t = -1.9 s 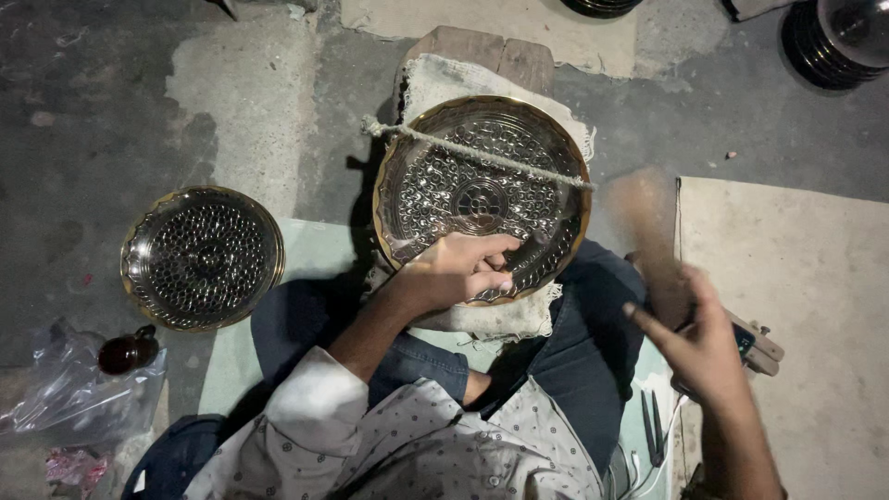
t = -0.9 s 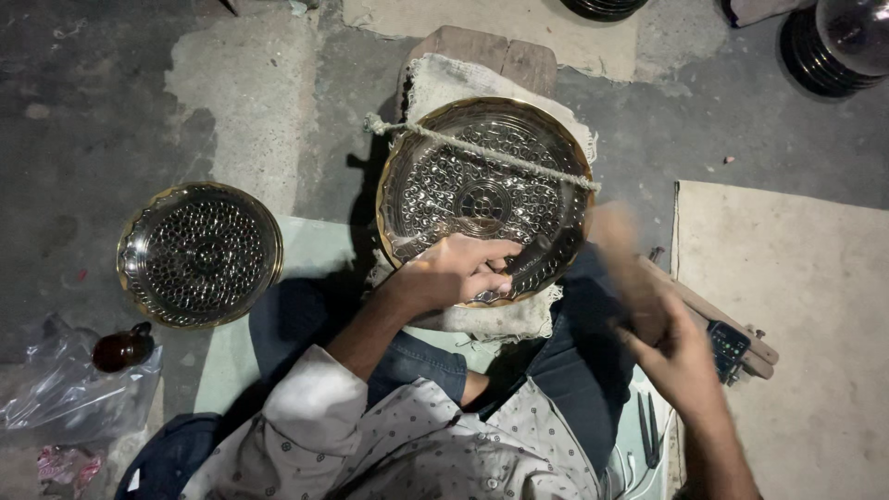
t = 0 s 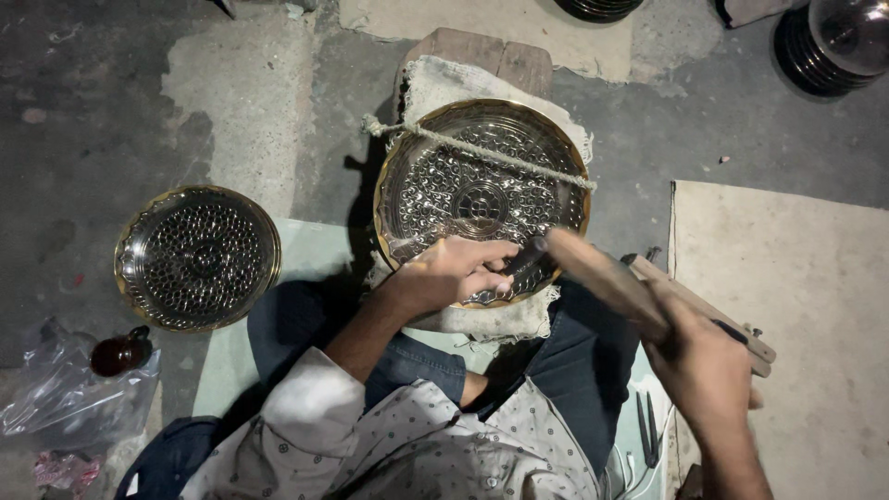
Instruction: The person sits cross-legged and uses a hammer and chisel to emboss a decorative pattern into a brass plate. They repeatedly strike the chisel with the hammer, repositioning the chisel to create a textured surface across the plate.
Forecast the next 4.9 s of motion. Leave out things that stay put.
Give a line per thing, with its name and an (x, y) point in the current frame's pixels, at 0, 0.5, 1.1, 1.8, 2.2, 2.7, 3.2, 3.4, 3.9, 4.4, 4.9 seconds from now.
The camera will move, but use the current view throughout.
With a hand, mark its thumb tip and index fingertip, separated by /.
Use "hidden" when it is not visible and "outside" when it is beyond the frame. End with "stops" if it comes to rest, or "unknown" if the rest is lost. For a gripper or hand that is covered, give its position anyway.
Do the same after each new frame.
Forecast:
wooden mallet stick: (614, 289) (626, 343) (504, 413) (504, 413) (489, 409) (743, 411) (619, 226) (601, 246) (634, 243) (647, 253) (621, 274)
dark metal chisel: (524, 260) (456, 209) (396, 121) (324, 167) (469, 224) (511, 243) (513, 246) (510, 244) (520, 252) stops
left hand: (500, 287)/(512, 253) (463, 234)/(473, 212) (400, 134)/(397, 117) (338, 172)/(333, 163) (475, 266)/(475, 232) (505, 278)/(509, 242) stops
right hand: (648, 344)/(661, 291) (590, 393)/(648, 351) (582, 204)/(611, 168) (576, 288)/(602, 254) (518, 428)/(514, 386) (691, 454)/(701, 420) (633, 282)/(652, 225) (631, 293)/(639, 227) (637, 306)/(647, 244) (640, 315)/(658, 254) (636, 322)/(655, 262)

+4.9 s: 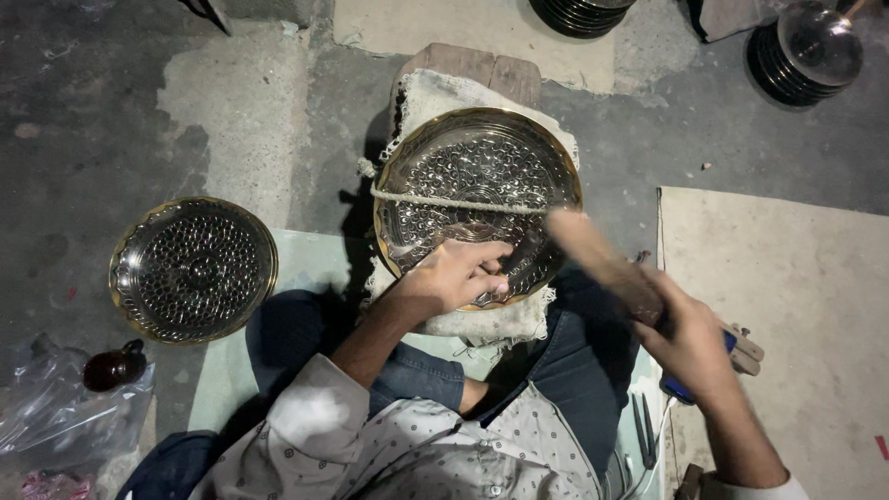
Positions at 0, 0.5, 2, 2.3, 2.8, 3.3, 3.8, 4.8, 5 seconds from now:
wooden mallet stick: (614, 275) (607, 278) (541, 462) (541, 462) (541, 462) (541, 462) (521, 445) (661, 219) (612, 242)
dark metal chisel: (517, 258) (518, 258) (405, 258) (406, 259) (406, 257) (406, 259) (456, 240) (504, 254) (505, 254)
left hand: (503, 284)/(509, 248) (501, 284)/(510, 251) (427, 285)/(423, 255) (427, 284)/(423, 256) (428, 284)/(424, 253) (429, 285)/(424, 256) (470, 269)/(464, 242) (510, 280)/(516, 243) (510, 282)/(516, 245)
right hand: (630, 324)/(645, 265) (635, 326)/(649, 269) (661, 376)/(684, 358) (668, 374)/(688, 362) (670, 374)/(687, 361) (682, 374)/(713, 367) (546, 474)/(550, 433) (629, 278)/(653, 237) (627, 290)/(634, 236)

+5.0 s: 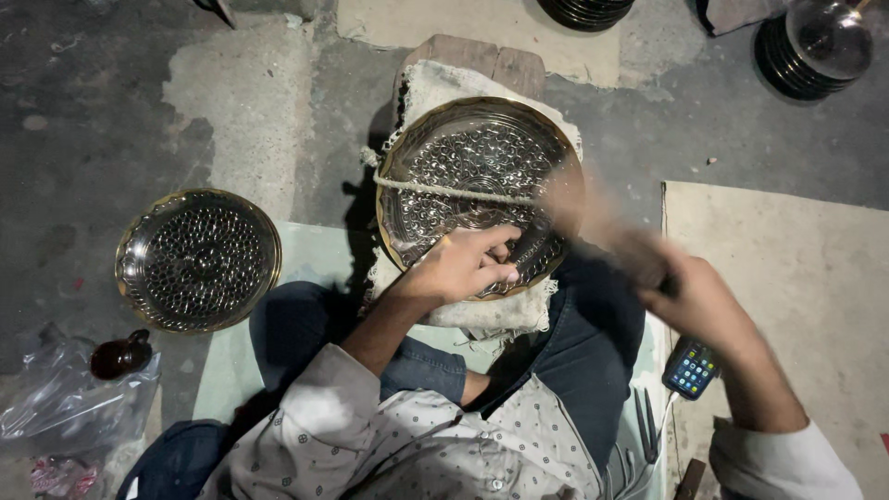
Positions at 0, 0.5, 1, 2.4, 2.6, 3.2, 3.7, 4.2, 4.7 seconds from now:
wooden mallet stick: (614, 233) (642, 231) (633, 258) (671, 242) (620, 254) (628, 252) (615, 267) (619, 265) (653, 247)
dark metal chisel: (507, 247) (514, 254) (519, 256) (520, 249) (523, 249) (525, 249) (530, 253) (528, 254) (526, 244)
right hand: (629, 284)/(637, 230) (634, 304)/(643, 243) (640, 315)/(652, 256) (653, 303)/(676, 245) (641, 298)/(654, 243) (638, 310)/(649, 251) (641, 321)/(652, 259) (642, 312)/(656, 255) (658, 299)/(679, 240)

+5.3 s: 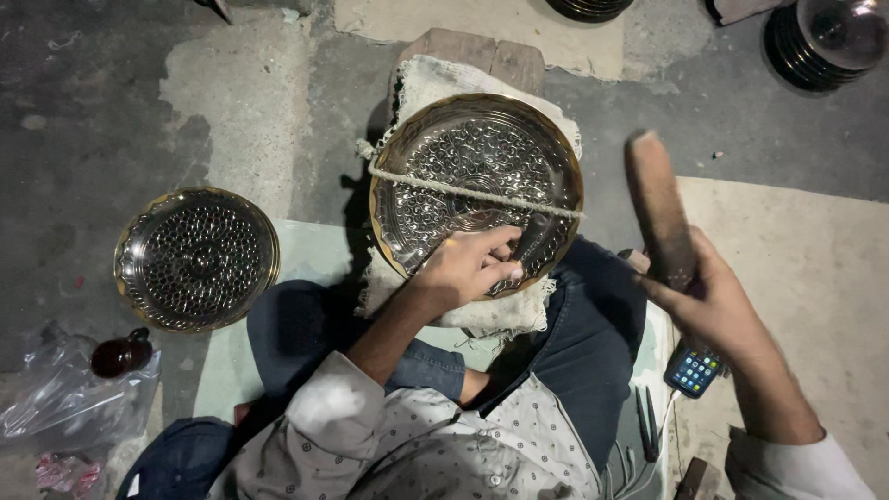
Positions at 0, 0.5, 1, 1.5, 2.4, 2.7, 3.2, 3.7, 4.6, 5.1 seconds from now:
wooden mallet stick: (663, 219) (635, 246) (620, 261) (679, 244) hidden hidden hidden hidden (679, 339) (704, 225)
dark metal chisel: (524, 242) (526, 243) (529, 244) (528, 243) (346, 210) (367, 187) (367, 191) (317, 227) (504, 244) (510, 241)
left hand: (516, 272)/(520, 235) (516, 273)/(524, 238) (515, 273)/(524, 239) (518, 270)/(525, 237) (381, 214)/(351, 178) (387, 180)/(376, 145) (386, 156)/(367, 150) (339, 224)/(343, 206) (497, 272)/(508, 234) (499, 271)/(508, 240)
right hand: (640, 289)/(648, 237) (645, 298)/(657, 239) (647, 306)/(658, 246) (659, 289)/(683, 232) (597, 406)/(616, 387) (593, 253)/(623, 212) (569, 200)/(580, 172) (626, 398)/(636, 392) (614, 374)/(639, 365) (625, 287)/(647, 265)

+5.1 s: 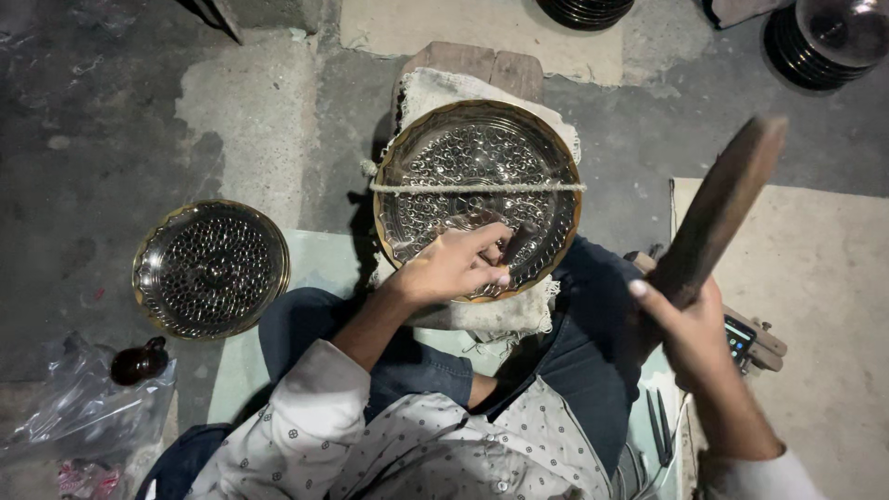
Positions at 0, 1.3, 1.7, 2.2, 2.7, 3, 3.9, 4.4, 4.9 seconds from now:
wooden mallet stick: (708, 225) (632, 264) (631, 266) (620, 269) (625, 250) (620, 254) (644, 252) (629, 258) (615, 256)
right hand: (631, 288)/(653, 266) (628, 324)/(635, 277) (648, 324)/(653, 281) (654, 321)/(667, 282) (633, 306)/(640, 258) (634, 310)/(651, 250) (642, 322)/(653, 262) (663, 304)/(674, 261) (643, 305)/(653, 247)

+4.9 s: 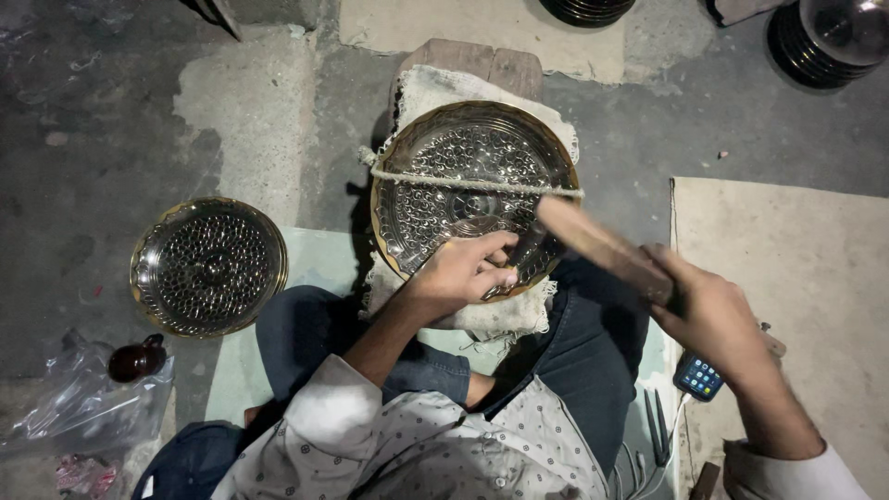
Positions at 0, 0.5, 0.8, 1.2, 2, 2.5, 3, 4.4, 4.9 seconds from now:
wooden mallet stick: (614, 256) (627, 249) (644, 252) (644, 256) (647, 241) (647, 224) (630, 243) hidden hidden
dark metal chisel: (525, 247) (526, 250) (526, 251) (525, 252) (520, 245) (521, 246) (525, 246) (347, 213) (377, 172)
left hand: (512, 276)/(519, 243) (509, 276)/(519, 244) (506, 276)/(521, 247) (506, 277)/(521, 248) (514, 275)/(520, 243) (513, 274)/(517, 242) (512, 273)/(517, 242) (364, 224)/(350, 197) (385, 184)/(375, 154)
right hand: (641, 305)/(652, 247) (644, 311)/(647, 259) (631, 315)/(645, 257) (641, 325)/(650, 264) (649, 293)/(669, 240) (646, 296)/(654, 231) (641, 299)/(651, 235) (600, 460)/(619, 411) (583, 233)/(617, 190)

